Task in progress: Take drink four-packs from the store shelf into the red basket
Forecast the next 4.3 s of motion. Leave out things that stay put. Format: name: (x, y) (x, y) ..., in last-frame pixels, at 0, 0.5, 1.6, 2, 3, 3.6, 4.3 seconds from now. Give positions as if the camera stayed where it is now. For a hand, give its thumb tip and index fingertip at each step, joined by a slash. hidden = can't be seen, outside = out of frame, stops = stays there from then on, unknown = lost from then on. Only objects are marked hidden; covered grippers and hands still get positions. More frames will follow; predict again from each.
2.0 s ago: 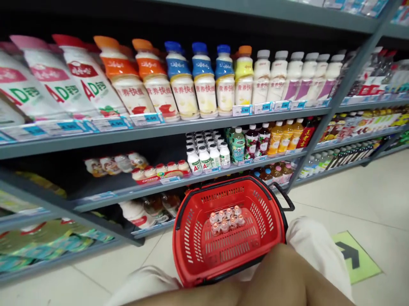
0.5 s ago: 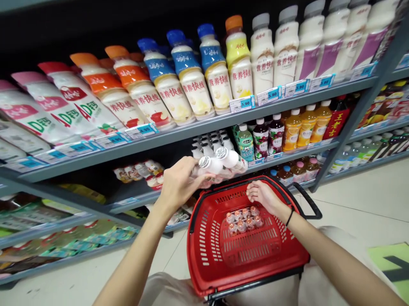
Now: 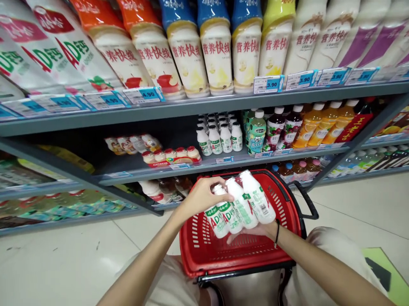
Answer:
white AD milk four-pack: (239, 205) (239, 194) (233, 192) (232, 193) (228, 193) (228, 196) (232, 193)
left hand: (234, 198)/(227, 190) (212, 184)/(216, 194) (217, 183)/(213, 190) (221, 188)/(215, 190) (219, 196)/(210, 192) (216, 191)/(209, 193) (219, 190)/(215, 189)
right hand: (248, 192)/(226, 204) (250, 186)/(237, 191) (246, 187)/(247, 183) (245, 190)/(248, 183) (244, 198)/(246, 186) (241, 202)/(244, 189) (246, 191)/(248, 186)

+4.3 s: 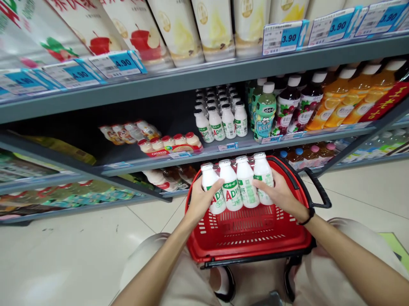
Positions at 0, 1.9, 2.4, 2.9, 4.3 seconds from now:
white AD milk four-pack: (237, 184) (288, 224) (284, 208) (256, 185) (245, 178)
left hand: (223, 181)/(219, 179) (296, 261)/(316, 249) (276, 233)/(296, 216) (248, 212)/(247, 177) (232, 198)/(212, 164)

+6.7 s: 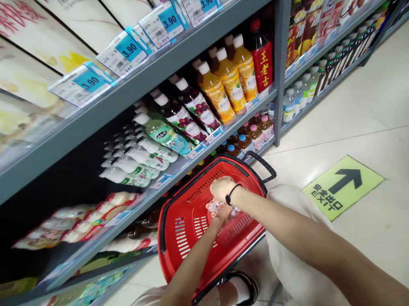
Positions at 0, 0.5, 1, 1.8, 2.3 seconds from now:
white AD milk four-pack: (225, 207) (224, 208) (222, 215) (224, 221) (224, 221)
right hand: (211, 202)/(214, 195) (220, 193)/(219, 193) (215, 203)/(217, 195) (220, 208)/(221, 203) (216, 211)/(219, 204)

